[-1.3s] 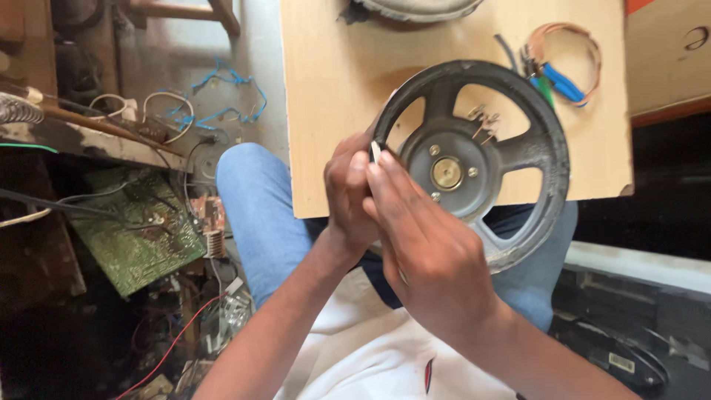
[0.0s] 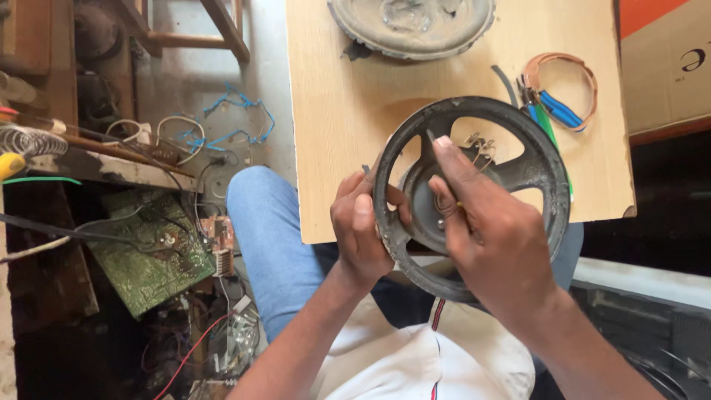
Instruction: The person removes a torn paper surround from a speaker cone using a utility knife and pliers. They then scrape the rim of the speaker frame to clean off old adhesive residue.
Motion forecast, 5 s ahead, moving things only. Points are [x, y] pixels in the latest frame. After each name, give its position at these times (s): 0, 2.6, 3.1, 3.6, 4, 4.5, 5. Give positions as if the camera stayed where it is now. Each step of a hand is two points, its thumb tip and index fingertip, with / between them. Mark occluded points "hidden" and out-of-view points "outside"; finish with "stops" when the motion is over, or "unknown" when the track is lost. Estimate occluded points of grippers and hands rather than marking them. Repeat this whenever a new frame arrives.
round black metal speaker frame: [471, 198] [472, 167] [472, 167] [477, 176] [476, 171] stops
metal scraper with yellow-black handle: [438, 147] [418, 249] [416, 247] [393, 202] [430, 258] [421, 244] [432, 249]
right hand: [434, 193]/[440, 142] [440, 293]/[433, 262] [441, 294]/[431, 259] [413, 257]/[403, 220] [457, 307]/[446, 268] [457, 294]/[438, 255] [469, 299]/[445, 257]

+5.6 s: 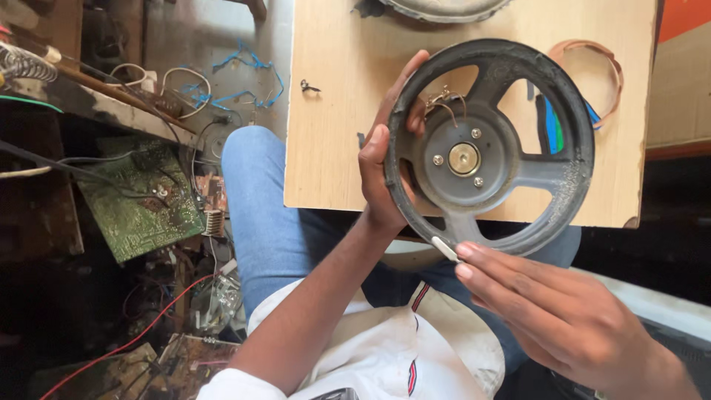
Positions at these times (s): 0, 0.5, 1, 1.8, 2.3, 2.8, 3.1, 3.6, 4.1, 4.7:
metal scraper with yellow-black handle: [448, 251] [439, 243] [428, 235] [410, 217] [426, 236] [423, 233] [399, 179] [400, 176] [399, 186] [404, 191]
left hand: [382, 130]/[418, 65] [384, 129]/[419, 60] [382, 134]/[417, 67] [383, 131]/[420, 67] [385, 133]/[422, 70] [387, 134]/[421, 66] [384, 138]/[416, 72] [381, 139]/[411, 75] [373, 134]/[410, 78] [378, 137]/[412, 81]
right hand: [480, 297]/[459, 252] [467, 290]/[446, 245] [461, 287]/[443, 243] [454, 278]/[436, 236] [463, 287]/[443, 243] [453, 284]/[438, 243] [422, 245]/[411, 202] [418, 243]/[408, 191] [411, 253]/[412, 206] [421, 237]/[409, 189]

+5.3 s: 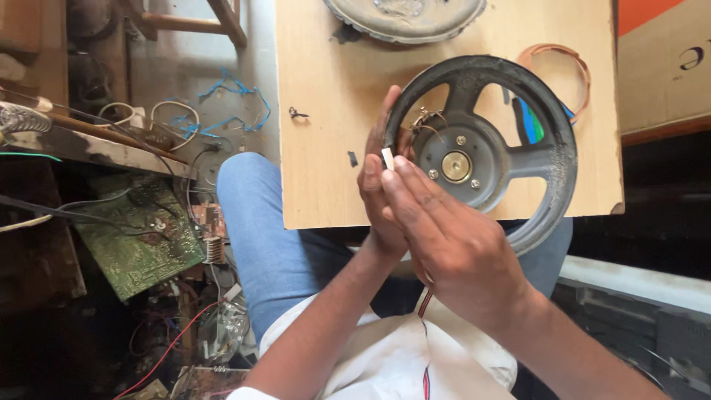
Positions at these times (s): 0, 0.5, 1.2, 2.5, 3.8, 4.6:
round black metal speaker frame: [477, 158] [476, 160] [474, 161] [474, 161] [468, 170] [466, 173]
metal scraper with yellow-black handle: [390, 162] [389, 173] [507, 208] [472, 228] [462, 289] [470, 276]
left hand: [366, 155]/[391, 97] [369, 158]/[394, 100] [372, 149]/[382, 118] [308, 79]/[300, 88] [362, 139]/[420, 117] [365, 150]/[414, 112]
right hand: [416, 225]/[401, 183] [403, 227]/[390, 178] [474, 187]/[477, 160] [444, 208]/[452, 180] [431, 287]/[428, 252] [424, 264]/[425, 225]

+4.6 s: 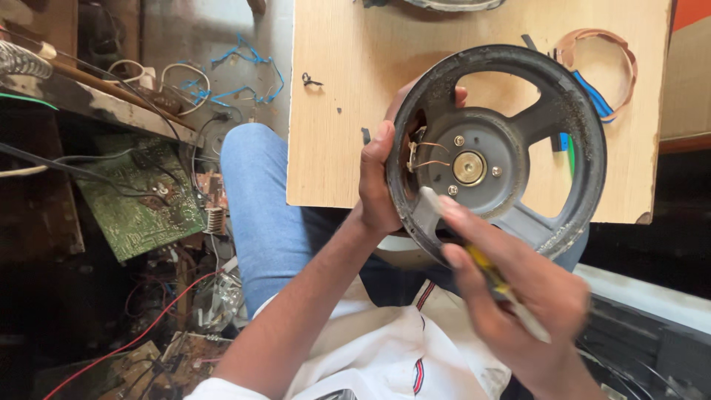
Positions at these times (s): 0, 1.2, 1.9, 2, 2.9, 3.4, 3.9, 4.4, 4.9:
round black metal speaker frame: [492, 159] [493, 163] [492, 160] [491, 160] [491, 161] [496, 167] [493, 170] [493, 167] [491, 174]
metal scraper with yellow-black handle: [484, 267] [526, 261] [435, 240] [453, 250] [447, 268] [411, 205] [458, 276] [447, 271] [435, 238]
left hand: [385, 124]/[441, 89] [383, 129]/[436, 85] [384, 131]/[437, 84] [384, 132]/[437, 85] [386, 142]/[433, 91] [387, 145]/[438, 104] [387, 145]/[432, 91] [388, 146]/[433, 91] [387, 144]/[436, 102]
right hand: [436, 250]/[442, 209] [500, 257]/[492, 223] [457, 282]/[443, 221] [462, 280]/[453, 228] [461, 291]/[458, 258] [423, 238]/[426, 205] [467, 292]/[472, 268] [462, 289]/[461, 260] [425, 254]/[427, 227]

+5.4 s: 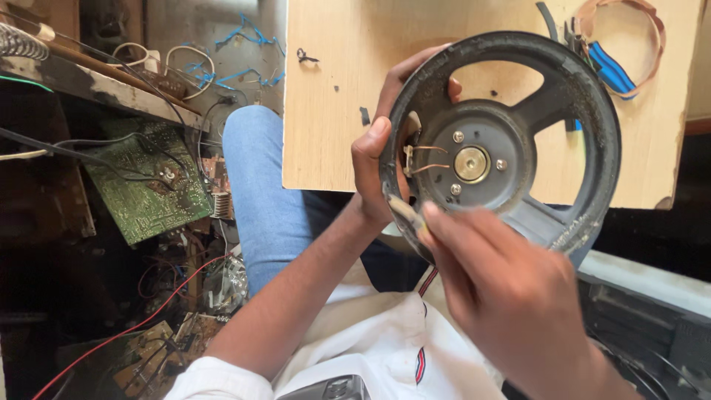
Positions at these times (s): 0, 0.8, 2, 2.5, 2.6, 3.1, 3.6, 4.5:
round black metal speaker frame: [497, 153] [498, 155] [504, 159] [503, 158] [503, 158] [505, 155] [510, 150] [511, 147]
metal scraper with yellow-black handle: [413, 220] [439, 257] [421, 223] [417, 222] [420, 228] [413, 192] [416, 154] [430, 215]
left hand: [380, 121]/[438, 71] [386, 121]/[440, 72] [385, 122]/[433, 72] [377, 121]/[434, 81] [377, 123]/[434, 84] [384, 131]/[430, 90] [390, 134]/[423, 91] [379, 80]/[452, 55]
right hand: [436, 255]/[438, 222] [458, 275]/[454, 239] [430, 248]/[435, 216] [418, 240]/[428, 210] [418, 238]/[428, 206] [416, 214]/[427, 189] [417, 198]/[427, 176] [432, 239]/[440, 212]

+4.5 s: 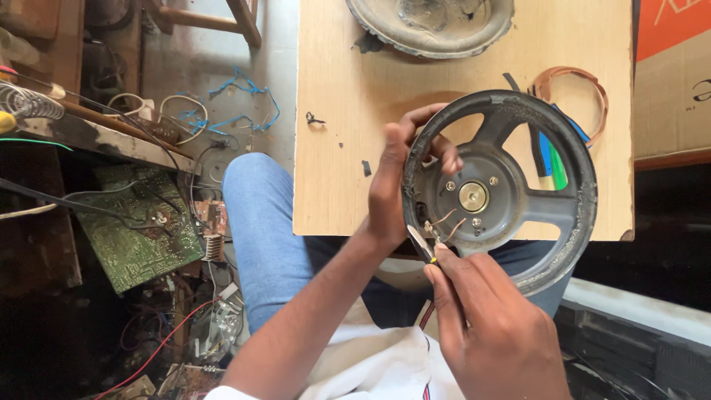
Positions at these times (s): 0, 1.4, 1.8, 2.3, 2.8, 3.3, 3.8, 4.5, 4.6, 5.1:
round black metal speaker frame: [495, 192] [492, 178] [493, 175] [489, 167] [486, 175] [483, 176] [485, 174] [492, 171] stops
metal scraper with yellow-black handle: [430, 256] [432, 256] [421, 230] [451, 193] [438, 197] [522, 129] [603, 79] [410, 206] [406, 187] [408, 175]
left hand: [377, 137]/[438, 115] [395, 181]/[408, 141] [394, 180]/[408, 137] [402, 177]/[401, 137] [388, 179]/[394, 139] [387, 177]/[397, 139] [382, 150]/[400, 123] [389, 130]/[449, 114] [391, 132]/[450, 115] [392, 143]/[444, 115]
right hand: [433, 277]/[439, 252] [425, 278]/[435, 240] [428, 257]/[438, 228] [411, 208]/[422, 198] [410, 211]/[422, 205] [506, 136]/[510, 139] [589, 80]/[588, 91] [425, 256]/[420, 209] [425, 243]/[421, 191] [416, 242]/[414, 178]

